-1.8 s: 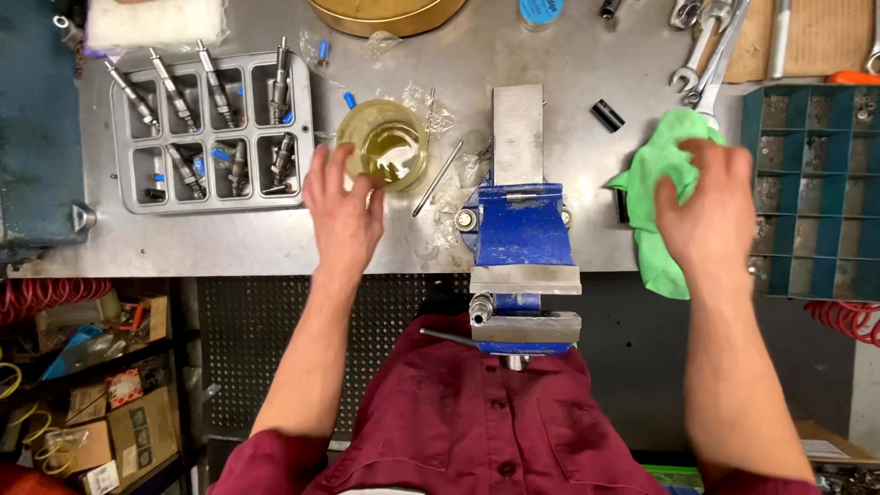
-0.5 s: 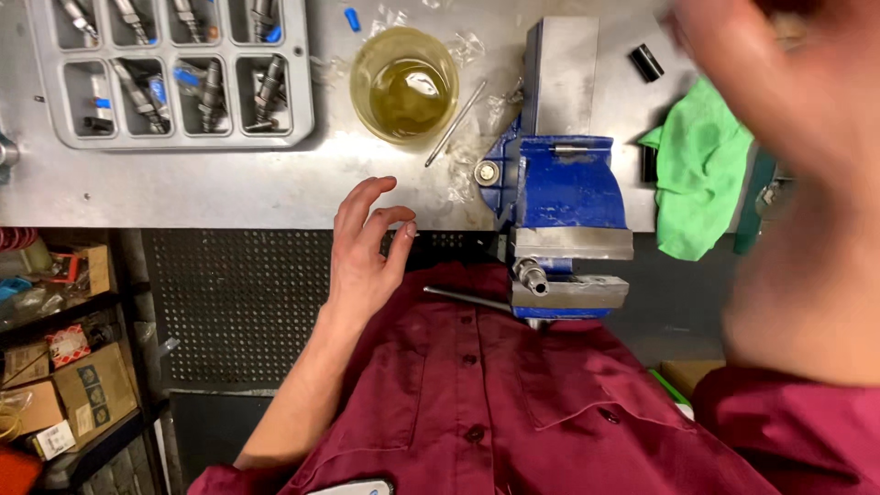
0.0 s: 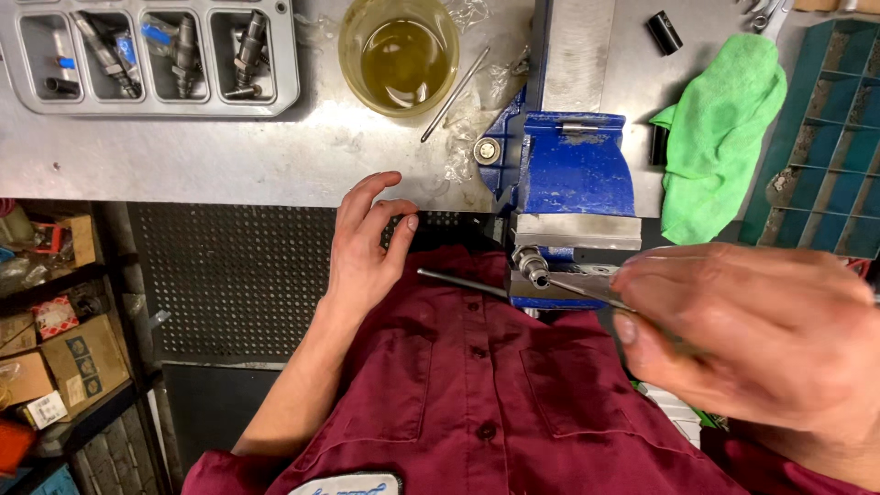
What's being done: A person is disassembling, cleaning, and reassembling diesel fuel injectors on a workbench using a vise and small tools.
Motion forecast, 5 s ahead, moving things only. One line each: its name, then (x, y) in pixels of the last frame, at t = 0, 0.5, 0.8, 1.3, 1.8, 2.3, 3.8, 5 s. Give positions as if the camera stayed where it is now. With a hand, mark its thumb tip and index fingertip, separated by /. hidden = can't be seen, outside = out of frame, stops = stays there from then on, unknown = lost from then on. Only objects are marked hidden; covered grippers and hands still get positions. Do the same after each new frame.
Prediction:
thin metal pick tool: (605, 300) (567, 290) (615, 305) (568, 292) (569, 288) (554, 274) (572, 284) (575, 285)
right hand: (615, 315)/(619, 306) (581, 328)/(587, 315) (661, 349)/(650, 321) (585, 330)/(584, 312) (605, 334)/(610, 319) (589, 329)/(581, 308) (616, 322)/(612, 314) (639, 342)/(631, 333)

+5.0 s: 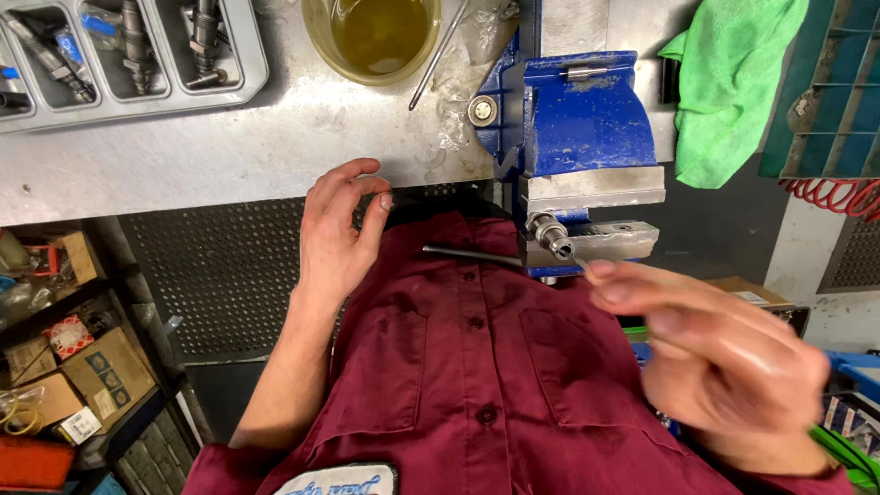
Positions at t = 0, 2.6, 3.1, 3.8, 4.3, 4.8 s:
thin metal pick tool: (584, 265) (730, 217) hidden hidden (587, 273) (575, 262)
right hand: (660, 323)/(651, 313) (814, 225)/(793, 236) (597, 282)/(590, 279) unknown

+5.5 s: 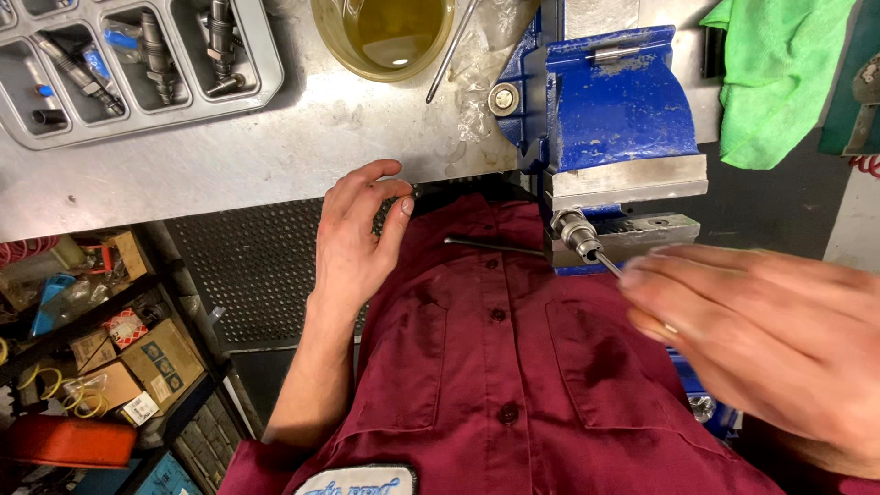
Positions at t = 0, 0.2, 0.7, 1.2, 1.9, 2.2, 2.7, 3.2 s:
thin metal pick tool: (615, 269) (610, 264) (609, 273) (635, 280) (605, 264) (608, 264) (682, 288) (605, 271)
right hand: (641, 337)/(624, 284) (625, 320)/(616, 283) (632, 316)/(628, 293) (682, 330)/(654, 304) (640, 302)/(619, 277) (619, 306)/(615, 282) (752, 337)/(712, 296) (635, 332)/(613, 292)

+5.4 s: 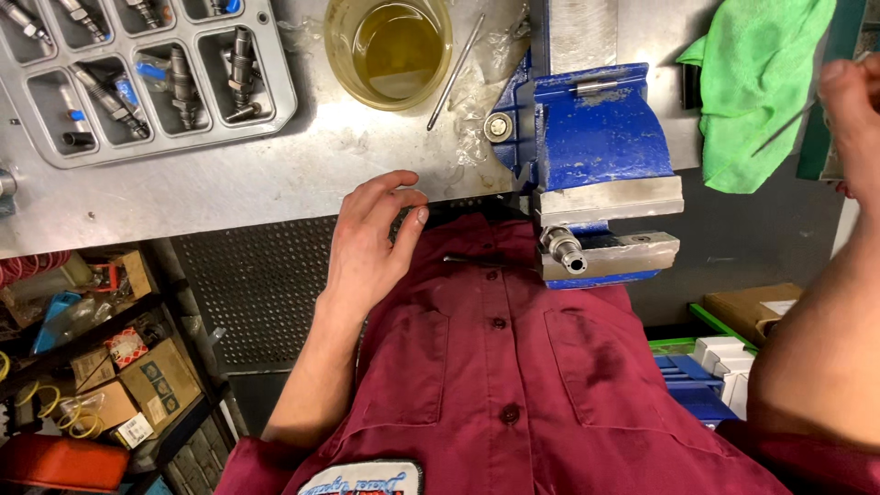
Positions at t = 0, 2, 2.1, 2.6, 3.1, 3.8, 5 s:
thin metal pick tool: (787, 127) hidden hidden hidden hidden (773, 55) (773, 55)
small coil spring: hidden hidden hidden (108, 201) (226, 218) (580, 245) hidden
left hand: (421, 210)/(424, 203) outside outside (31, 118)/(43, 121) (75, 79)/(67, 90) (310, 140)/(326, 145) (600, 247)/(614, 228)
right hand: (827, 56)/(841, 66) (400, 114)/(416, 111) (282, 141)/(285, 139) (100, 209)/(108, 200) (227, 227)/(223, 218) (612, 263)/(607, 241) (603, 262)/(607, 249)

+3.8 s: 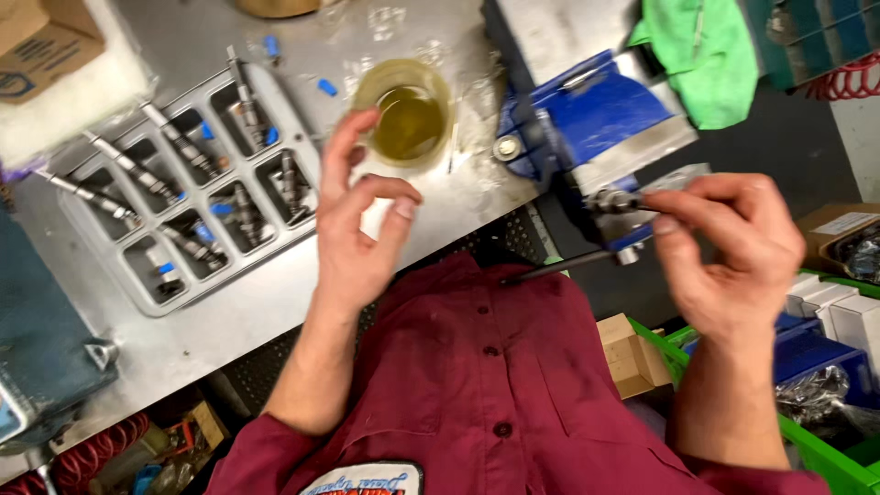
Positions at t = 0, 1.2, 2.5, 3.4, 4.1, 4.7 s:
small round metal spacer disc with holes: hidden hidden hidden hidden (274, 263) (535, 271)
left hand: (408, 199)/(416, 201) (654, 196)/(658, 179) (178, 286)/(156, 284) (113, 351)/(115, 348) (186, 243)/(176, 234) (526, 279)/(532, 256)
right hand: (668, 207)/(656, 192) (660, 211)/(659, 198) (465, 257)/(453, 234) (186, 261)/(192, 248) (277, 279)/(269, 250) (531, 283)/(544, 254)

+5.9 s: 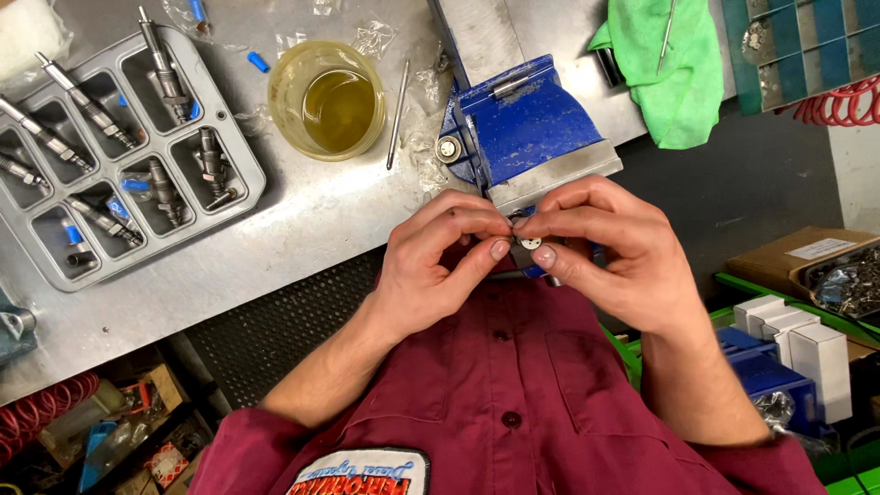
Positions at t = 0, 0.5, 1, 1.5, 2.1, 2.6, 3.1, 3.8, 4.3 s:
small round metal spacer disc with holes: (531, 242) (531, 239) (551, 239) (634, 235) (602, 241) (571, 266) (562, 282) (540, 247) (548, 252)
left hand: (501, 241)/(506, 229) (496, 241)/(499, 234) (498, 249)/(500, 241) (507, 252)/(509, 241) (523, 258)/(525, 231) (569, 279)/(573, 244) (547, 273)/(560, 259) (511, 242)/(517, 224) (540, 265)/(527, 239)
right hand: (536, 252)/(523, 230) (538, 248)/(517, 238) (553, 249)/(538, 229) (642, 256)/(613, 220) (620, 252)/(582, 230) (597, 267)/(580, 248) (571, 294)/(580, 268) (546, 258)/(558, 240) (555, 260)/(551, 236)

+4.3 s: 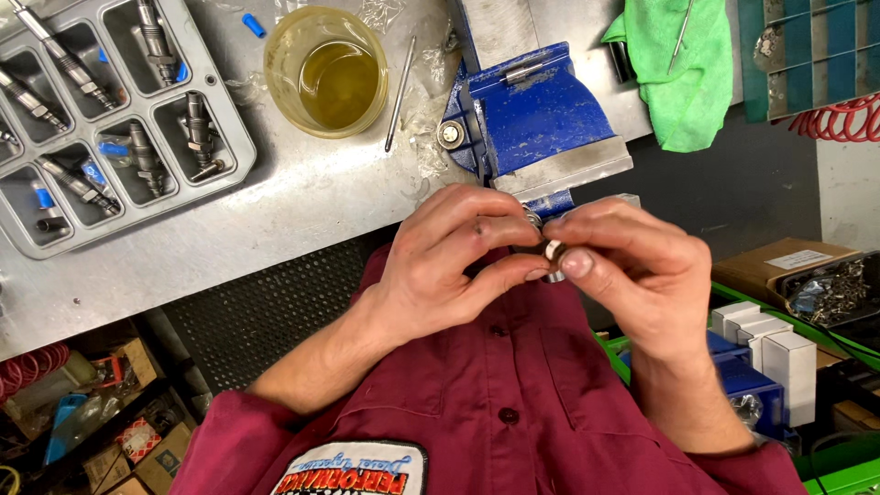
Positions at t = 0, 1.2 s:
small round metal spacer disc with holes: (554, 252) (533, 239)
left hand: (546, 265)/(535, 237) (528, 246)/(527, 224)
right hand: (560, 260)/(557, 235) (547, 239)/(547, 228)

